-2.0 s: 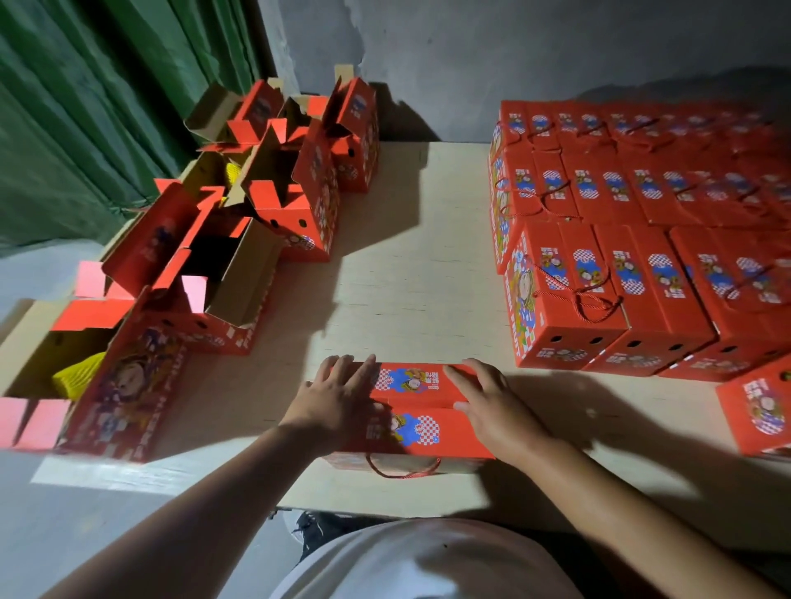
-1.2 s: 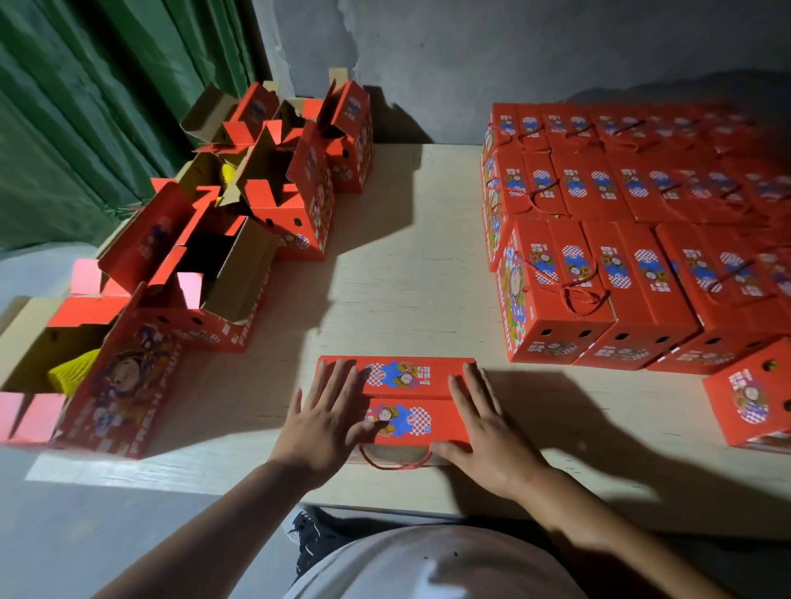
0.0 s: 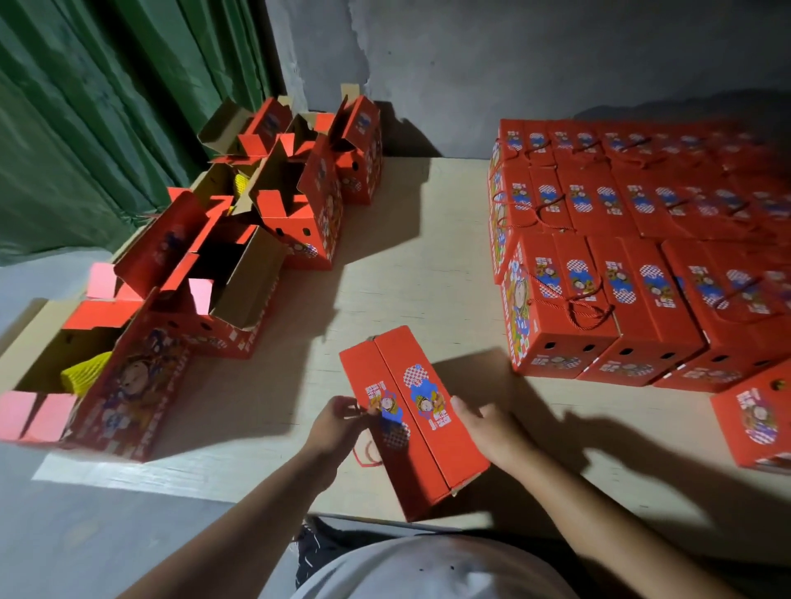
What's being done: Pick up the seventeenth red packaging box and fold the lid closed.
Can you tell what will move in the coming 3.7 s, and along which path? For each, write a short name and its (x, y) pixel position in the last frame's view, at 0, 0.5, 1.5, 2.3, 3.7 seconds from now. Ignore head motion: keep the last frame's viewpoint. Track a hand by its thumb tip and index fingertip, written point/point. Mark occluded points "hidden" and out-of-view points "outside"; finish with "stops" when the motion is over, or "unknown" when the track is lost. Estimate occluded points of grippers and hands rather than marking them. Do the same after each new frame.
red fruit gift box with cord handles: (414, 420) (412, 419) (463, 424) (471, 417) (677, 399)
left hand: (378, 409)/(368, 411) (341, 385)/(350, 393) (462, 416)/(496, 390) (422, 441)/(408, 371) (647, 427)/(635, 394)
right hand: (453, 398)/(469, 435) (465, 352)/(459, 370) (454, 325)/(478, 362) (495, 384)/(485, 375) (747, 345)/(735, 337)

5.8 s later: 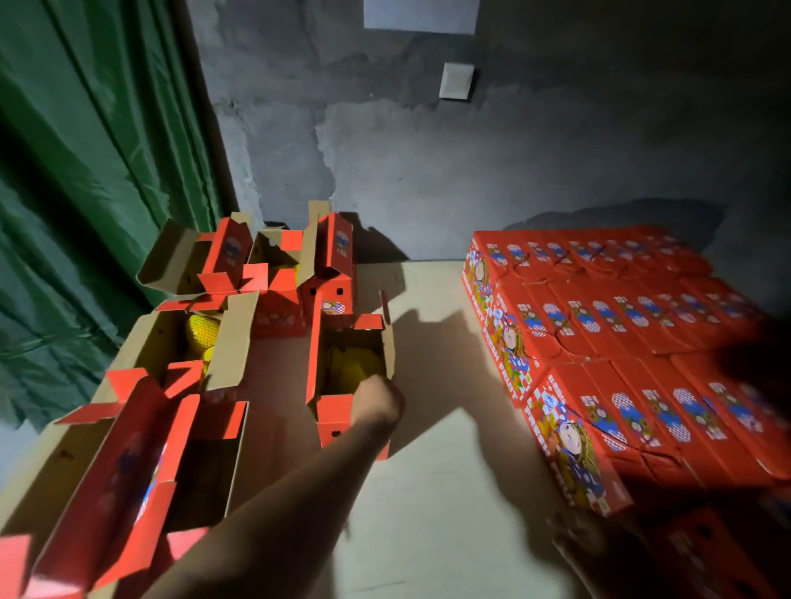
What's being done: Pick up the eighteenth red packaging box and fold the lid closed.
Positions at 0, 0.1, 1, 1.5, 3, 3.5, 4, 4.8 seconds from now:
red fruit gift box with cord handles: (352, 377) (379, 394) outside outside outside outside outside outside
left hand: (388, 392)/(386, 400) (407, 411)/(403, 424) outside outside outside outside outside outside/(392, 591)

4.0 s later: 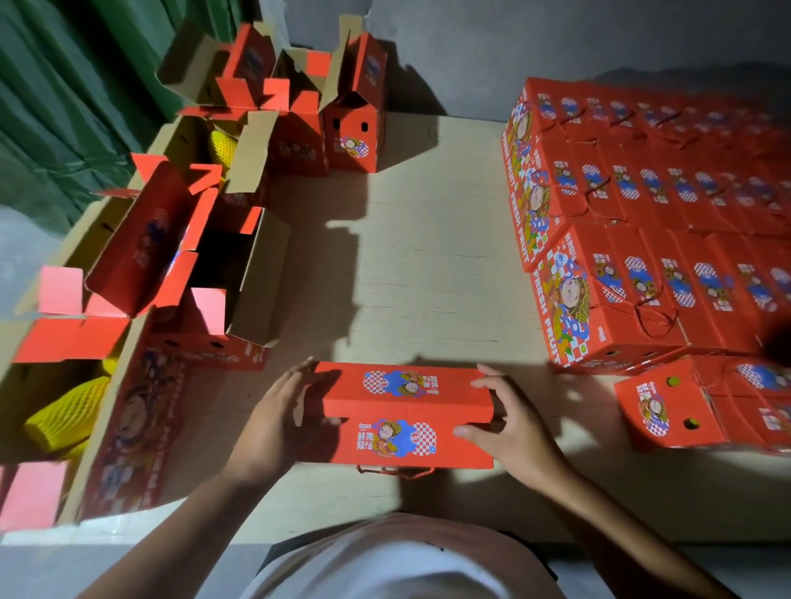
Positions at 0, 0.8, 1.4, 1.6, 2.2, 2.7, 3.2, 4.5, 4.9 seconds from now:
red fruit gift box with cord handles: (398, 416) (399, 416) (395, 416) (395, 416) (398, 419) (400, 420) (405, 423) (430, 417) (424, 413)
left hand: (340, 418)/(323, 366) (373, 403)/(373, 356) (358, 409)/(321, 397) (343, 421)/(341, 435) (371, 393)/(368, 389) (378, 391)/(352, 424) (335, 323)/(343, 356) (401, 389)/(430, 383) (415, 441)/(420, 409)
right hand: (458, 434)/(473, 389) (439, 418)/(444, 363) (434, 402)/(443, 357) (431, 399)/(442, 355) (432, 418)/(457, 445) (432, 407)/(430, 422) (501, 335)/(502, 370) (430, 359)/(428, 389) (447, 372)/(449, 397)

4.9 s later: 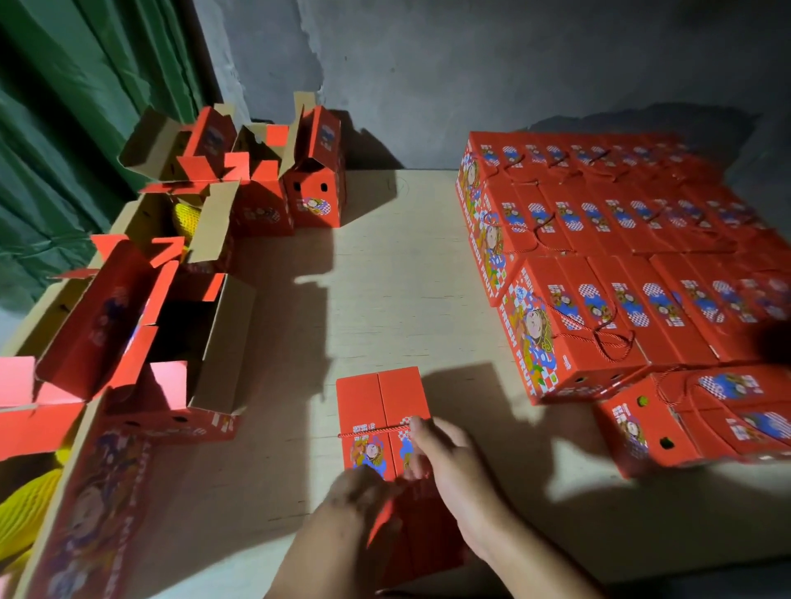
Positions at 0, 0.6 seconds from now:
left hand: (389, 502)/(392, 464) (382, 566)/(362, 463)
right hand: (412, 424)/(415, 450) outside/(391, 524)

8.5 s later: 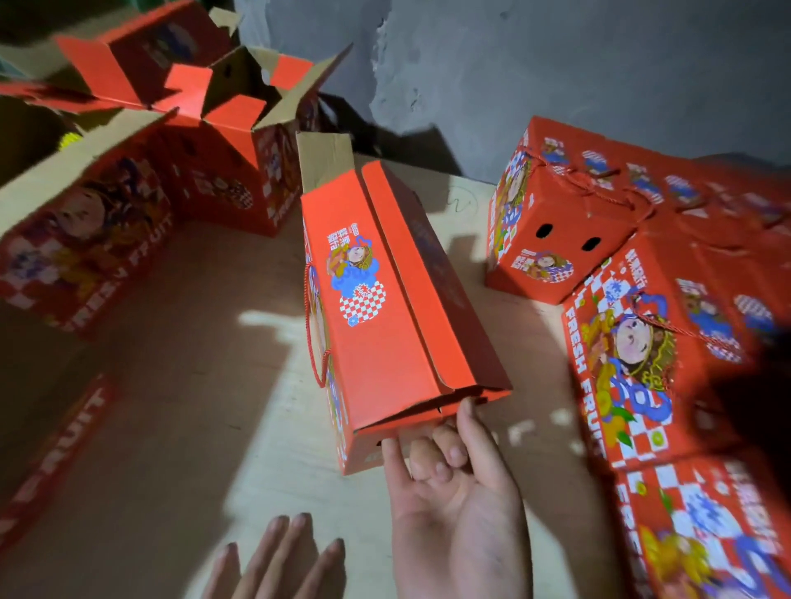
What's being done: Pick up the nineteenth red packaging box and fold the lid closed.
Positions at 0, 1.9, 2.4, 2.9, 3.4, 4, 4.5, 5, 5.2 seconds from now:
red fruit gift box with cord handles: (389, 315) (495, 593) outside outside outside outside outside outside outside
left hand: (292, 510)/(310, 532) outside/(294, 584) outside outside outside unknown
right hand: (462, 405)/(462, 454) outside outside outside outside outside outside outside outside

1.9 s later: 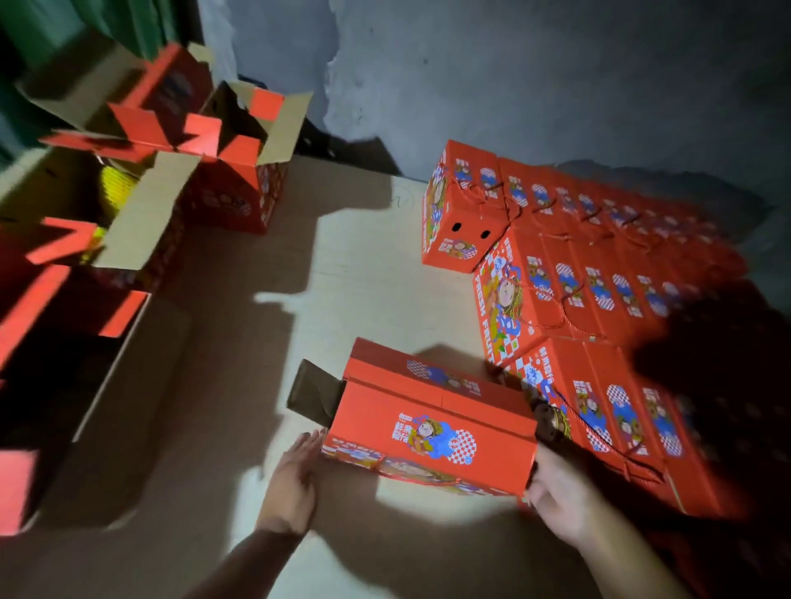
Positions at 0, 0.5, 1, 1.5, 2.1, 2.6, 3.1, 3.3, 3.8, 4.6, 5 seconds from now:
red fruit gift box with cord handles: (430, 422) (447, 499) (450, 496) (452, 487) (450, 493) (439, 494) (437, 502) (434, 505) (385, 579) outside outside
left hand: (302, 481)/(325, 440) (320, 497)/(341, 481) (339, 461)/(341, 455) (341, 441)/(359, 419) (444, 476)/(467, 430) (354, 495)/(393, 415) (328, 479)/(325, 420) (313, 484)/(323, 425) (231, 588)/(238, 505) outside/(218, 589) outside
right hand: (513, 447)/(499, 441) (544, 501)/(527, 488) (535, 457)/(535, 448) (570, 422)/(549, 415) (514, 562)/(496, 495) (495, 528)/(501, 479) (526, 532)/(543, 474) (537, 530)/(528, 507) (527, 566)/(514, 528) outside/(530, 573) outside/(535, 586)

